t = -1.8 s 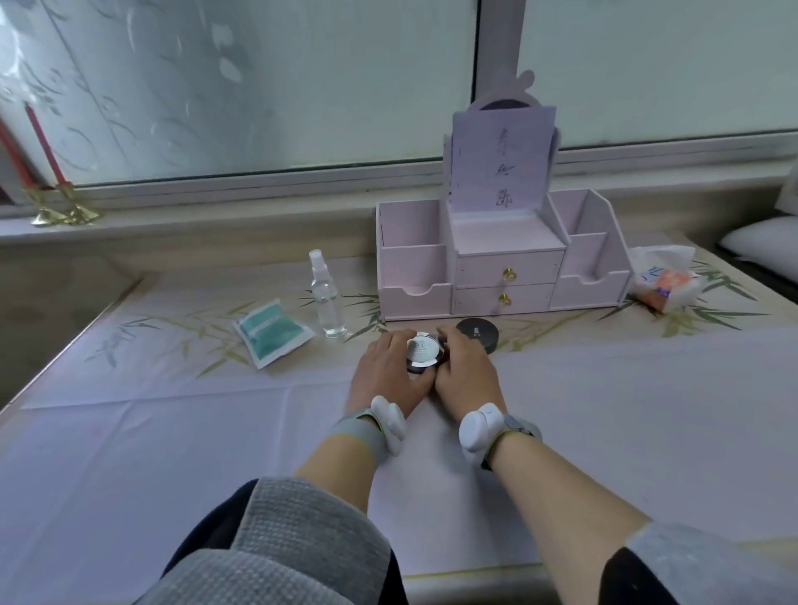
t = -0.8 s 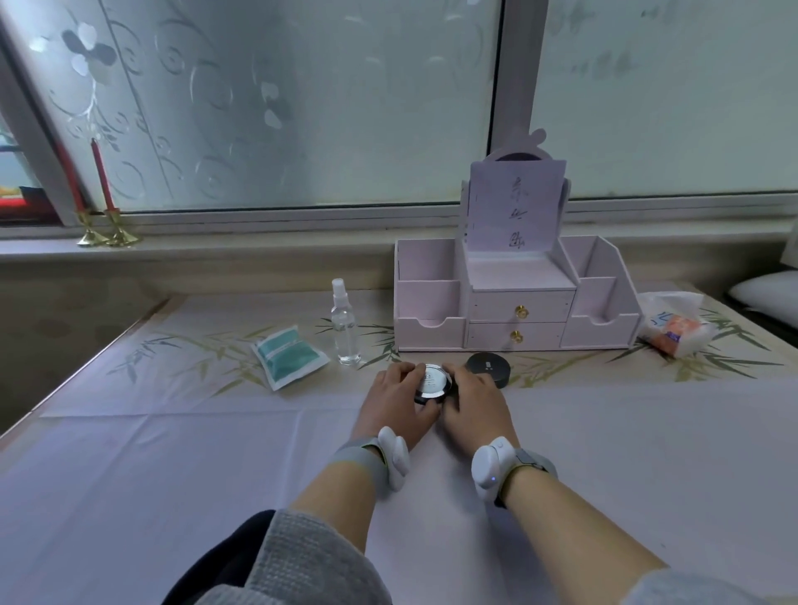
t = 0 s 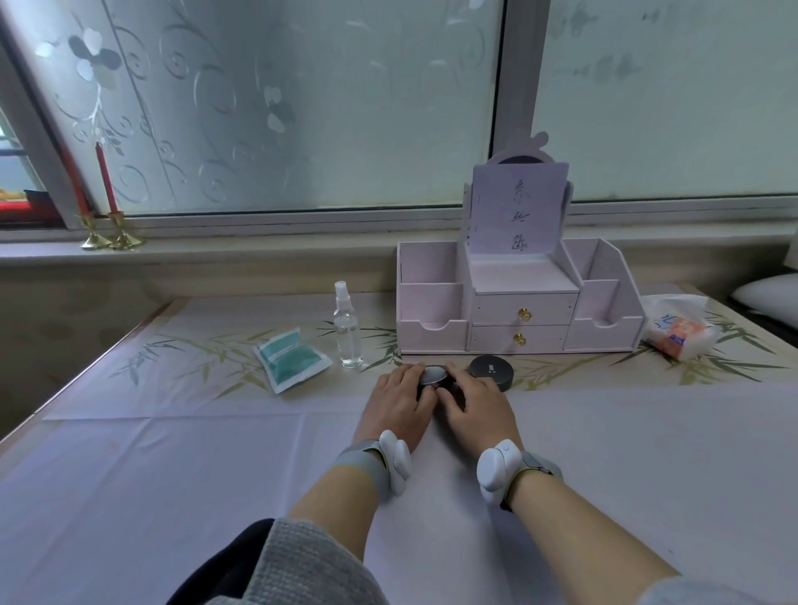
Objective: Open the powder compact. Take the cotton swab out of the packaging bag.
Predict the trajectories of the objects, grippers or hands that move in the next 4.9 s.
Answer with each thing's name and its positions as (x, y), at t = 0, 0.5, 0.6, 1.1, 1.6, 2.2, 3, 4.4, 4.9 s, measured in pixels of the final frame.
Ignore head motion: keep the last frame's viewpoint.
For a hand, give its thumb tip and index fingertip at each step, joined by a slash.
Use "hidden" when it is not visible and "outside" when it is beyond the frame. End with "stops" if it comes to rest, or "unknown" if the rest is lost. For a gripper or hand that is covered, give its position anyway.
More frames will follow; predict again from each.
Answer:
left hand: (426, 387)/(420, 363) (427, 388)/(417, 365) (429, 387)/(417, 366) (433, 363)/(409, 352) (411, 351)/(409, 370) (412, 369)/(412, 351) (405, 370)/(406, 359) (406, 378)/(412, 370) (324, 369)/(327, 356)
right hand: (441, 388)/(446, 360) (441, 388)/(445, 361) (440, 391)/(445, 360) (436, 399)/(450, 355) (434, 404)/(450, 372) (436, 399)/(442, 378) (440, 402)/(441, 378) (449, 394)/(452, 377) (346, 365)/(345, 366)

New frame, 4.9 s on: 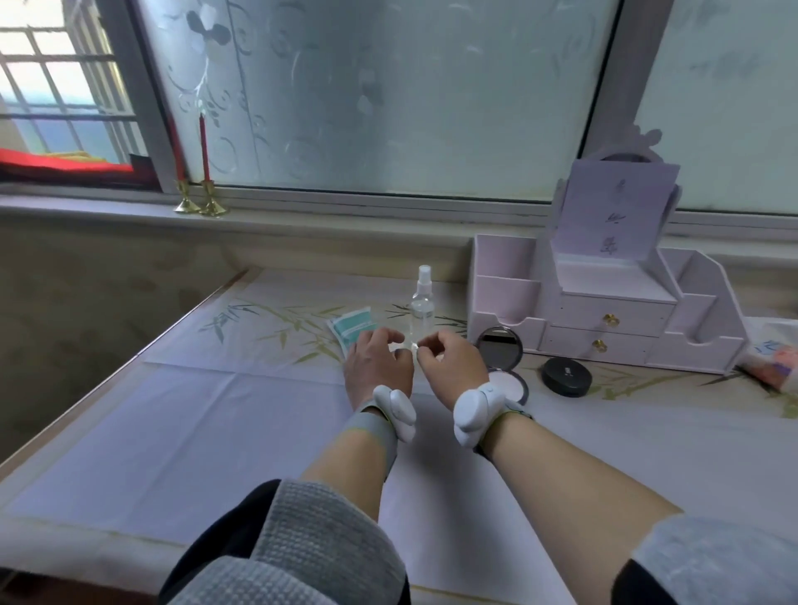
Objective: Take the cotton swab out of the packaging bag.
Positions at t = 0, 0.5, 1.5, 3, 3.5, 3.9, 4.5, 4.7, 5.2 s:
left hand: (398, 351)/(401, 338) (379, 354)/(370, 341) (375, 350)/(371, 350) (366, 344)/(367, 350) (358, 337)/(357, 346) (360, 339)/(360, 346) (351, 331)/(353, 338) (329, 332)/(325, 337) (324, 332)/(318, 321)
right hand: (421, 349)/(419, 350) (399, 348)/(401, 339) (401, 353)/(391, 359) (383, 359)/(384, 368) (378, 354)/(377, 368) (378, 346)/(394, 351) (383, 348)/(376, 339) (383, 347)/(376, 339) (380, 350)/(368, 354)

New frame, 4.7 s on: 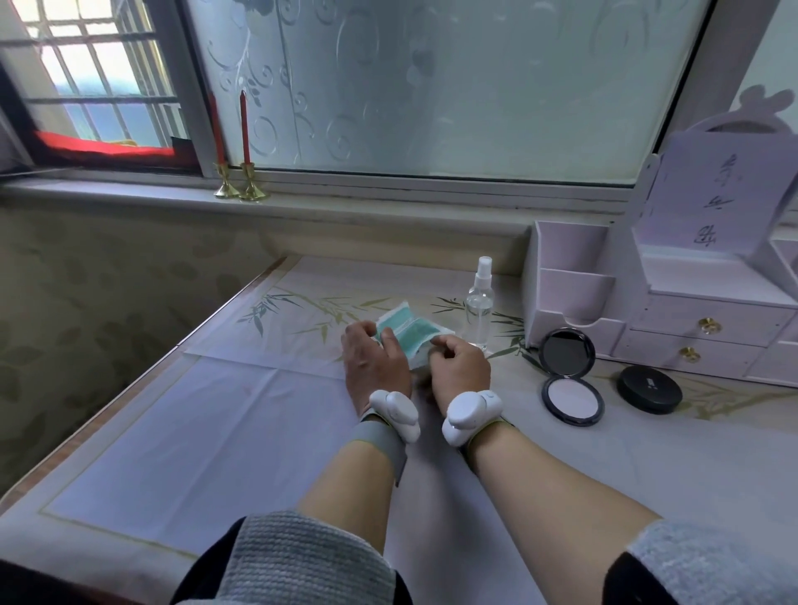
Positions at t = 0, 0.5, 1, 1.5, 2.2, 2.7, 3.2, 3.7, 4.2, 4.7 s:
left hand: (380, 327)/(375, 332) (375, 327)/(367, 314) (388, 330)/(390, 320) (388, 330)/(392, 320) (377, 336)/(394, 326) (387, 344)/(404, 339) (408, 340)/(394, 314) (413, 352)/(405, 331) (425, 365)/(445, 356) (443, 356)/(448, 354)
right hand: (438, 347)/(430, 337) (436, 350)/(423, 354) (425, 348)/(420, 354) (438, 351)/(430, 359) (451, 338)/(453, 351) (481, 323)/(473, 344) (459, 330)/(458, 348) (468, 334)/(468, 344) (462, 338)/(464, 343) (469, 339)/(470, 346)

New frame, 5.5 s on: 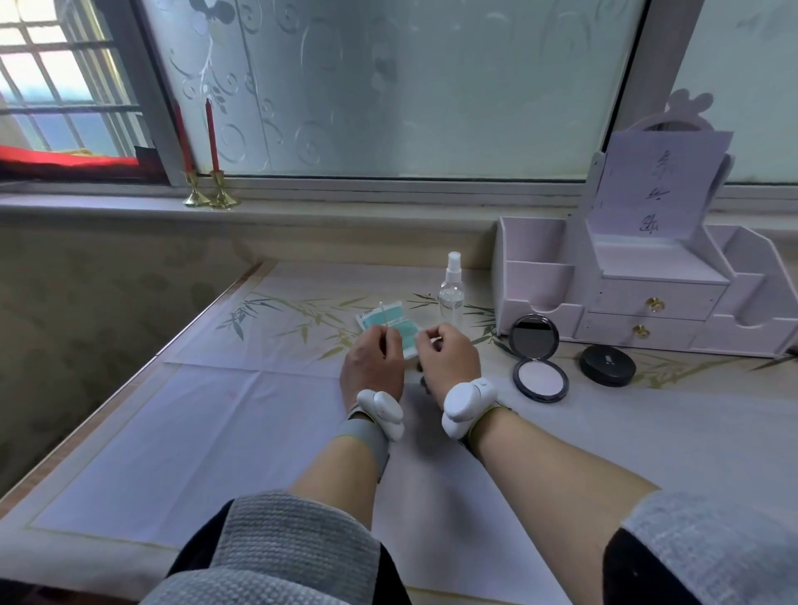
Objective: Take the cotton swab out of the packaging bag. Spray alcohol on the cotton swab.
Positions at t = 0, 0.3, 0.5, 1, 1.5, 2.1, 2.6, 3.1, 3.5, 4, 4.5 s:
cotton swab: (409, 334) (399, 317) (422, 323) (481, 341) (507, 376) (499, 379) stops
clear spray bottle: (451, 294) (451, 294) (451, 294) (451, 294) (451, 294) (451, 294) (454, 296) (466, 288) (486, 315) (519, 299) (529, 289)
small clear bottle cap: (454, 261) (454, 261) (454, 261) (454, 261) (454, 261) (454, 261) (449, 258) (459, 250) (436, 193) (447, 303) hidden
left hand: (389, 332)/(392, 349) (397, 336)/(396, 355) (424, 346)/(419, 362) (490, 374)/(493, 367) (500, 374)/(504, 372) (460, 293)/(438, 291) (455, 257)/(451, 267) (462, 247)/(456, 266) (440, 186)/(449, 215) (458, 305)/(437, 311) (472, 323)/(465, 316)
right hand: (419, 332)/(418, 342) (454, 292)/(459, 301) (475, 294)/(474, 299) (537, 297)/(533, 307) (560, 307)/(555, 316) (518, 297)/(513, 297) (444, 287)/(447, 280) (462, 284)/(455, 286) (464, 309)/(481, 325) (504, 292)/(511, 301) (516, 279)/(519, 289)

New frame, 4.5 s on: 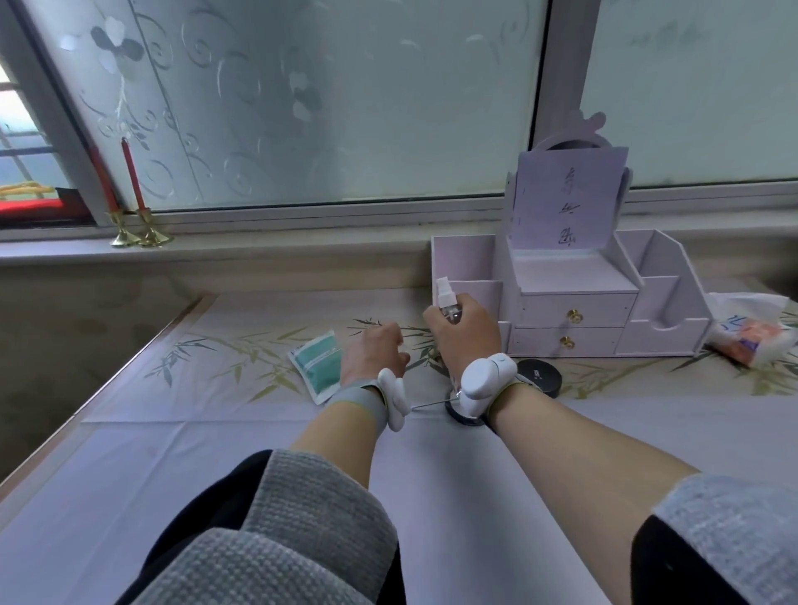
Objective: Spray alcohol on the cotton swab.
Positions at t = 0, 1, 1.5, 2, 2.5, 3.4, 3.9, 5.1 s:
green and white cotton swab bag: (322, 365) (317, 365) (335, 355) stops
cotton swab: (430, 404) (430, 404) (430, 404) (443, 400) (520, 370) outside outside outside
clear spray bottle: (450, 313) (468, 328) (470, 337) (496, 360) (601, 410) outside outside outside
left hand: (404, 349)/(399, 342) (387, 364)/(374, 345) (382, 366)/(377, 356) (428, 392)/(425, 386) (500, 375)/(495, 378) outside outside outside
right hand: (434, 306)/(439, 315) (449, 315)/(457, 326) (453, 293)/(455, 323) (485, 303)/(477, 320) (613, 327)/(581, 391) outside outside outside

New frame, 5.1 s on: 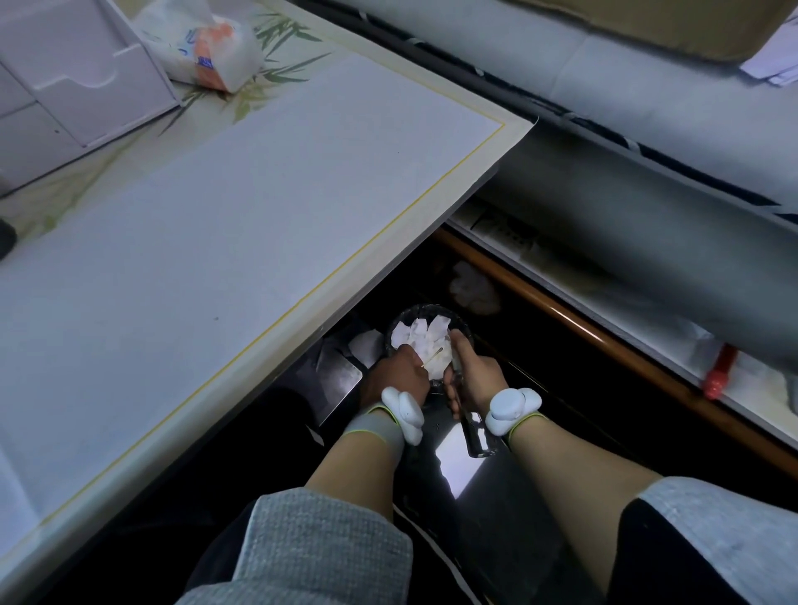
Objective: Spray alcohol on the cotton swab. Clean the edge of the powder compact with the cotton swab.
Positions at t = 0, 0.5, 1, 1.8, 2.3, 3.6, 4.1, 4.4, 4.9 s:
cotton swab: (433, 357) (435, 361) (411, 322) (170, 211) outside outside outside outside outside
clear spray bottle: (468, 405) (471, 405) (464, 365) (276, 281) outside outside outside stops
left hand: (417, 364)/(415, 363) (416, 365)/(414, 362) (404, 339)/(396, 342) (159, 266)/(156, 265) outside outside outside outside outside
right hand: (452, 330)/(449, 384) (456, 330)/(454, 381) (461, 287)/(453, 349) (169, 56)/(226, 221) outside outside outside outside outside

